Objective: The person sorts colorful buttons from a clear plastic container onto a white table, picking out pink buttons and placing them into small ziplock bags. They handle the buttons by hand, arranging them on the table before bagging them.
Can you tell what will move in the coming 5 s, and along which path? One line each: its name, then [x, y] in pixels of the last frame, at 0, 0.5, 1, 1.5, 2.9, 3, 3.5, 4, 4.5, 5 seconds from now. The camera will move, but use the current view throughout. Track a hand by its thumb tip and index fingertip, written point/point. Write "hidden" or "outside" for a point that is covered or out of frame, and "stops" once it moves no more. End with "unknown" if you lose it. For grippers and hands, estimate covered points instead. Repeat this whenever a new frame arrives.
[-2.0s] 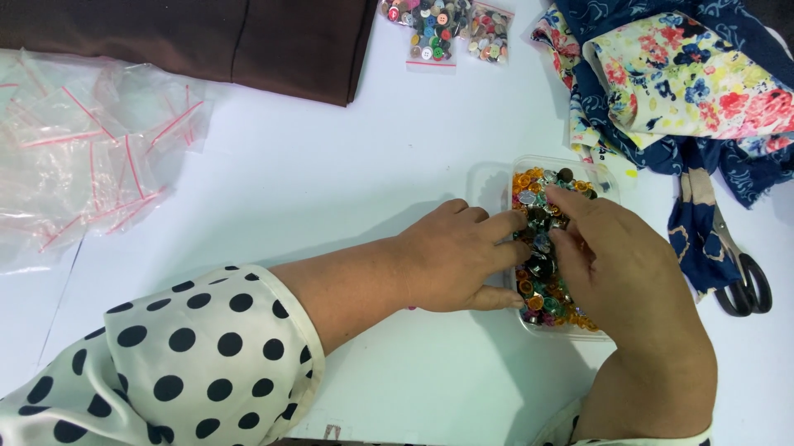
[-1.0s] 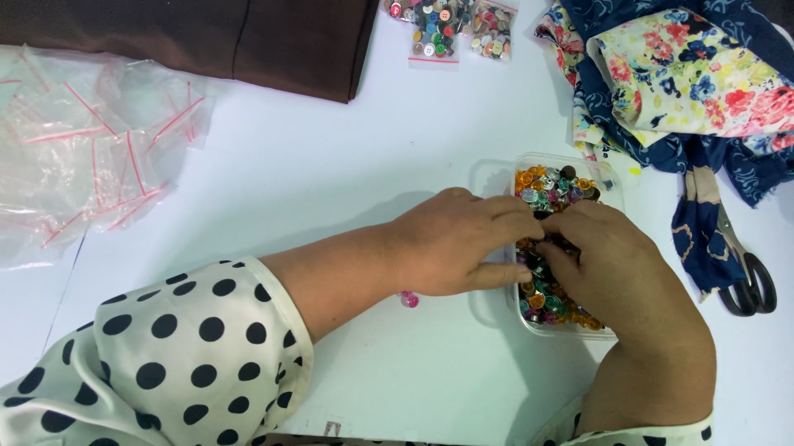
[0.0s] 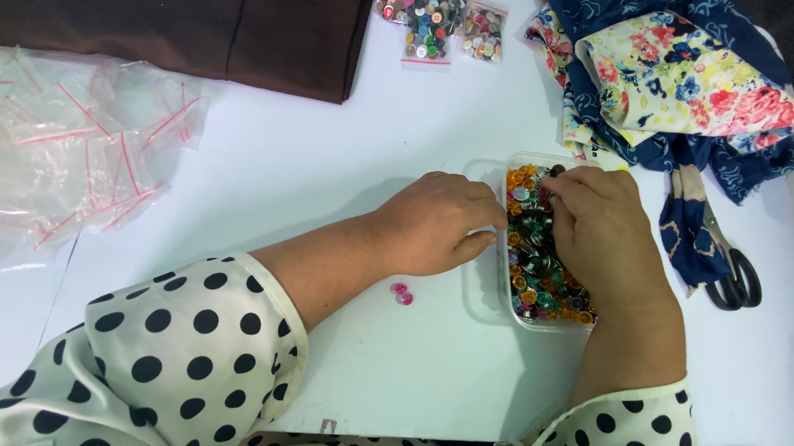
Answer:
pink button: [546, 195] [559, 192] [570, 190] [558, 186] [377, 262] stops
pink button: hidden hidden hidden hidden hidden hidden [542, 246] [558, 244] [575, 242] [595, 240]
left hand: [486, 234]/[500, 230] [510, 244]/[517, 244] [515, 291]/[516, 294] [514, 287]/[510, 281] [332, 288]/[343, 254] [337, 283]/[343, 254] [359, 272]/[369, 261] [367, 272]/[376, 262] [440, 271]/[447, 262] [545, 244]/[540, 225]
right hand: [559, 196]/[543, 179] [541, 196]/[535, 193] [556, 186]/[560, 187] [561, 188]/[564, 188] [367, 288]/[358, 269] [410, 270]/[402, 251] [584, 266]/[556, 265] [564, 268]/[549, 263] [558, 271]/[548, 263] [594, 247]/[594, 235]

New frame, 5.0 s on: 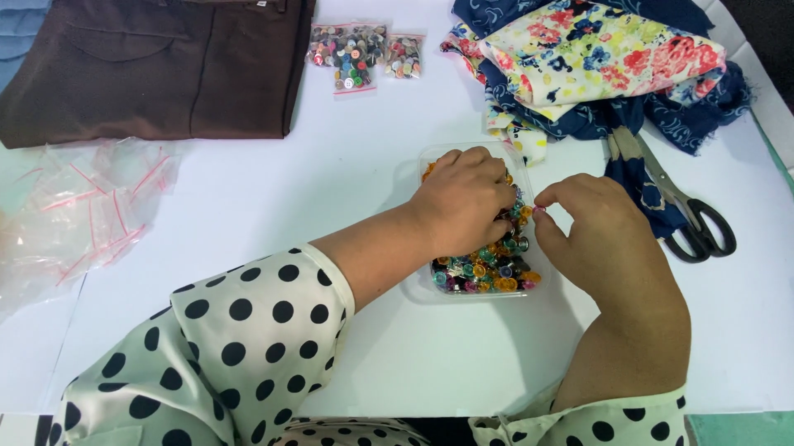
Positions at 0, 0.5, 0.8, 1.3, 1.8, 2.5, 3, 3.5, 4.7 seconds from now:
pink button: [540, 208] [530, 202] [536, 196] [525, 191] [423, 227] [300, 270] stops
pink button: hidden hidden hidden [489, 220] [310, 242] hidden hidden hidden hidden
left hand: [506, 225]/[501, 208] [517, 224]/[513, 213] [507, 231]/[518, 218] [485, 221]/[489, 214] [308, 249]/[310, 242] [296, 266]/[288, 278] [290, 269]/[296, 283] stops
right hand: [541, 215]/[540, 204] [538, 209]/[534, 199] [543, 202]/[540, 191] [531, 193]/[531, 186] [309, 245]/[308, 238] [324, 271]/[303, 260] [331, 274]/[310, 257] [326, 282]/[303, 259] [327, 277]/[303, 261]

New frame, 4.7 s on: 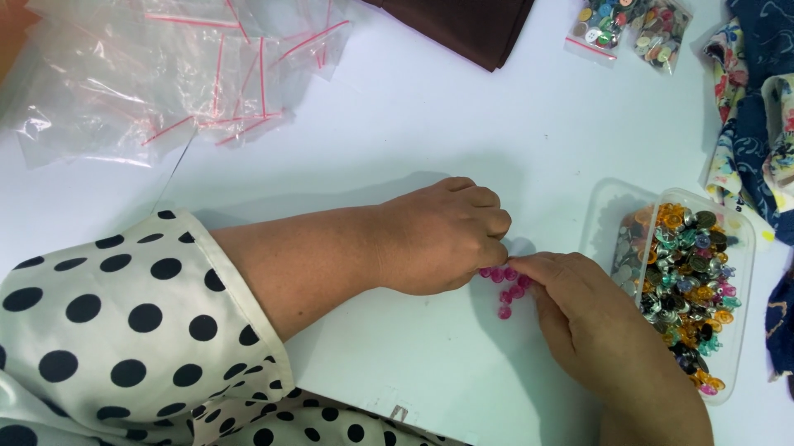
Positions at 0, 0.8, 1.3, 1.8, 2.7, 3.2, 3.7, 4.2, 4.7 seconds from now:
left hand: [472, 252]/[471, 267] [478, 262]/[482, 267] [482, 261]/[485, 266] [486, 262]/[479, 267] [545, 276]/[562, 275] [727, 381]/[707, 379] [676, 334]/[673, 329] [671, 304]/[675, 301] [732, 336]/[740, 330]
right hand: [538, 292]/[514, 260] [528, 295]/[507, 270] [525, 293]/[507, 267] [531, 291]/[508, 268] [788, 281]/[774, 260] [776, 287]/[765, 266] [778, 287]/[774, 270] [758, 298]/[710, 282] [717, 305]/[709, 293]

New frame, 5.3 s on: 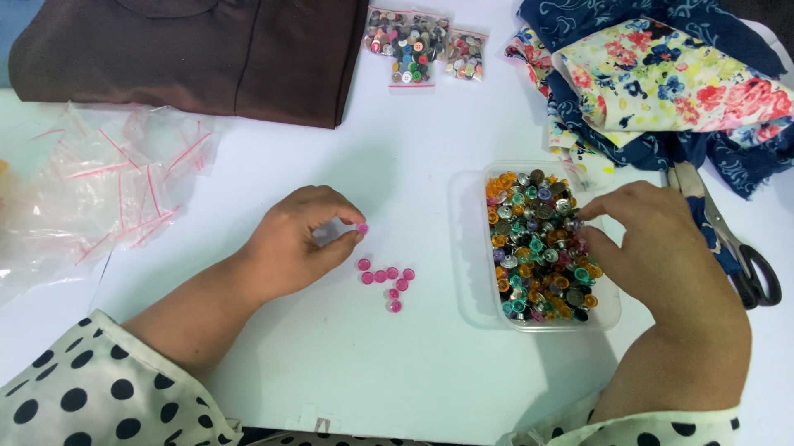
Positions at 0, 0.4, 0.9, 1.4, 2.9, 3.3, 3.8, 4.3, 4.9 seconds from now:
pink button: [362, 228] [349, 233] [351, 237] [356, 242] [367, 250] [372, 262] [374, 269] stops
pink button: [582, 238] [575, 239] [581, 239] [588, 239] hidden [382, 326] hidden hidden hidden
left hand: [356, 232]/[360, 224] [344, 237]/[346, 232] [346, 239]/[347, 239] [346, 245]/[352, 241] [357, 254]/[366, 247] [365, 266]/[371, 261] [371, 274]/[373, 270] stops
right hand: [584, 234]/[581, 218] [572, 244]/[563, 239] [573, 244]/[565, 235] [578, 242]/[580, 246] [532, 216]/[522, 206] [384, 339]/[365, 331] [406, 291]/[384, 281] [421, 288]/[397, 271] [411, 285]/[388, 269]

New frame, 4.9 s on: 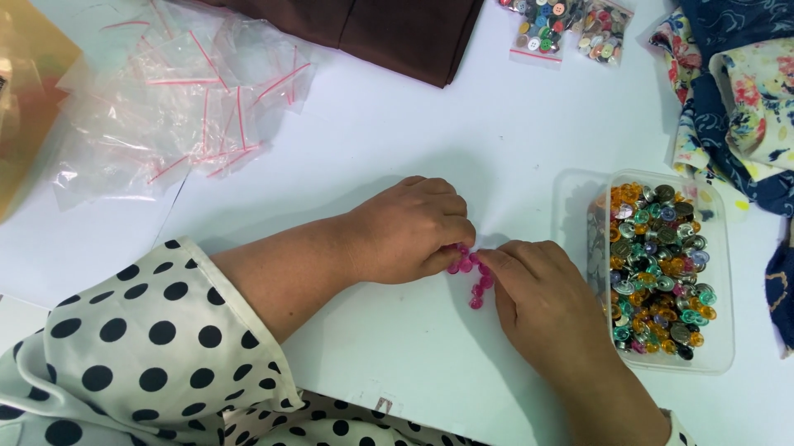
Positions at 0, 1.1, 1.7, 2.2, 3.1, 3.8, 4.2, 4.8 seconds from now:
right hand: [498, 276]/[479, 254] [514, 286]/[485, 271] [503, 285]/[471, 269] [510, 284]/[481, 257] [507, 282]/[512, 231] [523, 290]/[589, 228] [527, 292]/[596, 233] [531, 277]/[512, 243]

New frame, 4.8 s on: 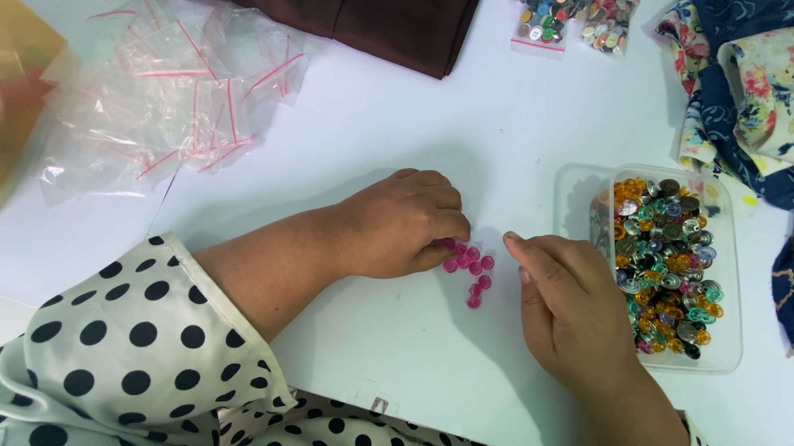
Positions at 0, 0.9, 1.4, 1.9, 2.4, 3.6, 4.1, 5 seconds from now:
left hand: [454, 251]/[458, 243] [454, 254]/[457, 245] [453, 253]/[459, 244] [451, 250]/[457, 244] [456, 254]/[458, 250] [449, 222]/[467, 225] [266, 347]/[264, 293] [178, 320]/[186, 255]
right hand: [531, 271]/[513, 237] [518, 275]/[490, 246] [525, 276]/[502, 236] [518, 285]/[487, 245] [506, 292]/[473, 256] [456, 262]/[479, 224] [351, 306]/[350, 280] [224, 188]/[219, 184]

